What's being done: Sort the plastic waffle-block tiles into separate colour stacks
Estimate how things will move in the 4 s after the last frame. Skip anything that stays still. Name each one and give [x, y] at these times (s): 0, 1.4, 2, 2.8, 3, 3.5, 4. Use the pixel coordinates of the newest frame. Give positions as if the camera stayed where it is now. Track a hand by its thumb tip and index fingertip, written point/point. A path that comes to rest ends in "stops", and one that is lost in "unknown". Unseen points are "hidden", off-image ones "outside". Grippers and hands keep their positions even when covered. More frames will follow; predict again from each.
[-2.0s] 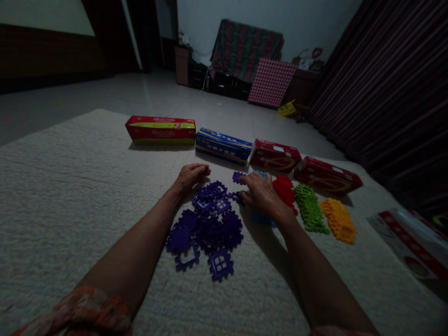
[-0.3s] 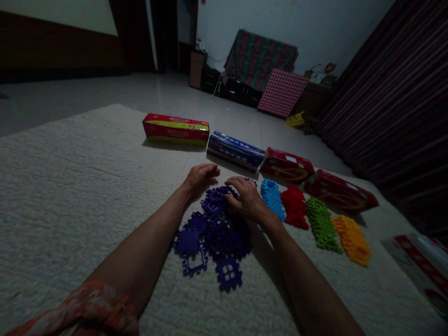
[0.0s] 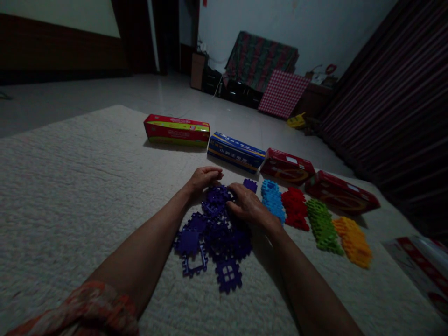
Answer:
purple waffle tile: [230, 198] [250, 183] stops
purple window tile: hidden hidden [225, 198] [225, 194] [229, 188] [230, 185] [234, 194]
left hand: [222, 173]/[221, 172] [223, 182]/[226, 177] [219, 188]/[228, 183] [221, 187]/[227, 183] [220, 184]/[226, 180] [223, 185]/[228, 181] [221, 179]/[226, 174]
right hand: [230, 202]/[225, 190] [256, 188]/[247, 173] [227, 197]/[229, 196] [233, 193]/[233, 194] [235, 189]/[236, 189] [238, 187]/[238, 187] [240, 200]/[237, 194]

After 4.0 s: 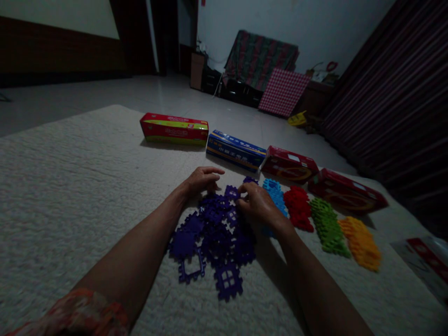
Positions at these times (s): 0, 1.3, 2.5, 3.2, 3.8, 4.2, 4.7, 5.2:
purple window tile: [233, 194] [251, 182] stops
purple window tile: hidden hidden hidden hidden [221, 213] [220, 212] [235, 200] [238, 211]
pile of purple tiles: [213, 239] [213, 239] [212, 236] [213, 238] [200, 245] stops
left hand: [220, 179]/[225, 174] [219, 179]/[224, 174] [204, 171]/[207, 165] [208, 171]/[209, 163] [211, 175]/[214, 169] stops
right hand: [240, 200]/[237, 194] [253, 187]/[251, 181] [226, 218]/[225, 198] [229, 215]/[226, 200] unknown

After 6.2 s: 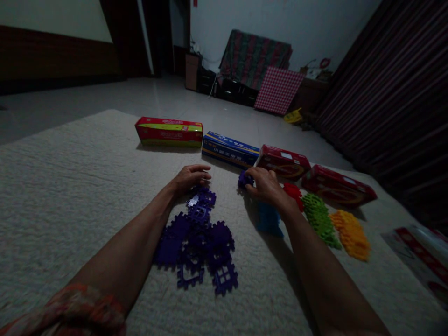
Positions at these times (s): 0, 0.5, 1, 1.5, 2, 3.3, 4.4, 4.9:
purple window tile: [208, 199] [208, 199] [208, 198] [219, 197] [244, 176] stops
purple window tile: hidden hidden hidden [199, 212] [199, 212] [202, 206] [226, 205] [231, 204]
right hand: [248, 185]/[243, 178] [230, 195]/[224, 189] [214, 206]/[207, 199] [228, 201]/[219, 192] [250, 183]/[246, 176] [207, 209]/[205, 205] [235, 211]/[217, 205] [233, 211]/[224, 198]

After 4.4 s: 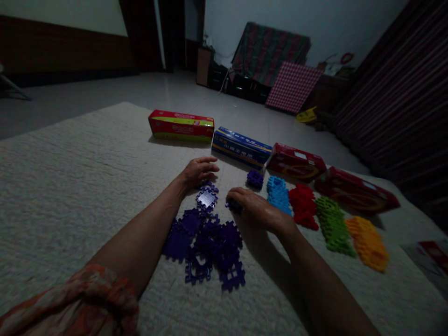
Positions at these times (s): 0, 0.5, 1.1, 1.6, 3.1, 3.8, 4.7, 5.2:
purple window tile: [234, 203] [240, 202] [254, 177] [255, 178] hidden hidden hidden hidden
purple window tile: [233, 207] [237, 206] [237, 206] [237, 206] [254, 176] [258, 175] [256, 177] [255, 179]
right hand: [244, 209]/[225, 202] [242, 209]/[233, 195] [256, 184]/[252, 172] [257, 189]/[249, 176] [255, 185]/[254, 169] [259, 182]/[260, 170] [259, 184]/[253, 172] [258, 185]/[250, 175]

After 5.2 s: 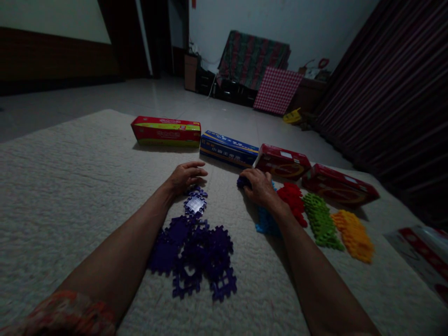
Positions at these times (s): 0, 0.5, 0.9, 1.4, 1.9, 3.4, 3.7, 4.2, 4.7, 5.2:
solid purple square tile: [195, 203] [195, 203] [195, 204] [219, 200] [220, 201] [246, 177] [246, 177] [246, 177] [246, 177] hidden
purple open-frame tile: hidden hidden hidden [195, 206] [195, 206] [195, 206] [195, 205] [214, 195] [220, 199] [245, 179]
left hand: [203, 171]/[204, 165] [197, 166]/[196, 158] [199, 167]/[198, 159] [199, 167]/[199, 159] [199, 168]/[199, 160] [196, 165]/[195, 157] [198, 166]/[197, 157] stops
right hand: [247, 186]/[239, 177] [217, 201]/[206, 196] [207, 206]/[201, 209] [226, 197]/[223, 191] [223, 208]/[215, 200] [223, 195]/[216, 191] [206, 213]/[196, 207] [222, 194]/[216, 195] [224, 205]/[216, 195] [246, 194]/[245, 177]

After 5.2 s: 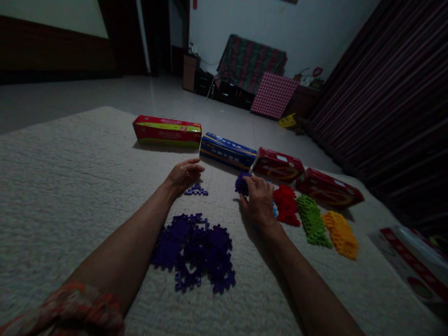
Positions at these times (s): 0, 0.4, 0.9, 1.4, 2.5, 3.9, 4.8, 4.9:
pile of purple tiles: [195, 249] [195, 249] [195, 249] [195, 249] [210, 242] [200, 212] stops
left hand: [199, 168]/[199, 160] [200, 168]/[199, 160] [200, 168]/[199, 160] [196, 166]/[196, 157] [195, 171]/[198, 164] [203, 175]/[208, 169] stops
right hand: [244, 194]/[243, 179] [246, 195]/[242, 181] [246, 194]/[243, 180] [229, 206]/[224, 196] [180, 239]/[171, 233] [218, 214]/[216, 198] [219, 204]/[212, 198] [222, 199]/[216, 195]

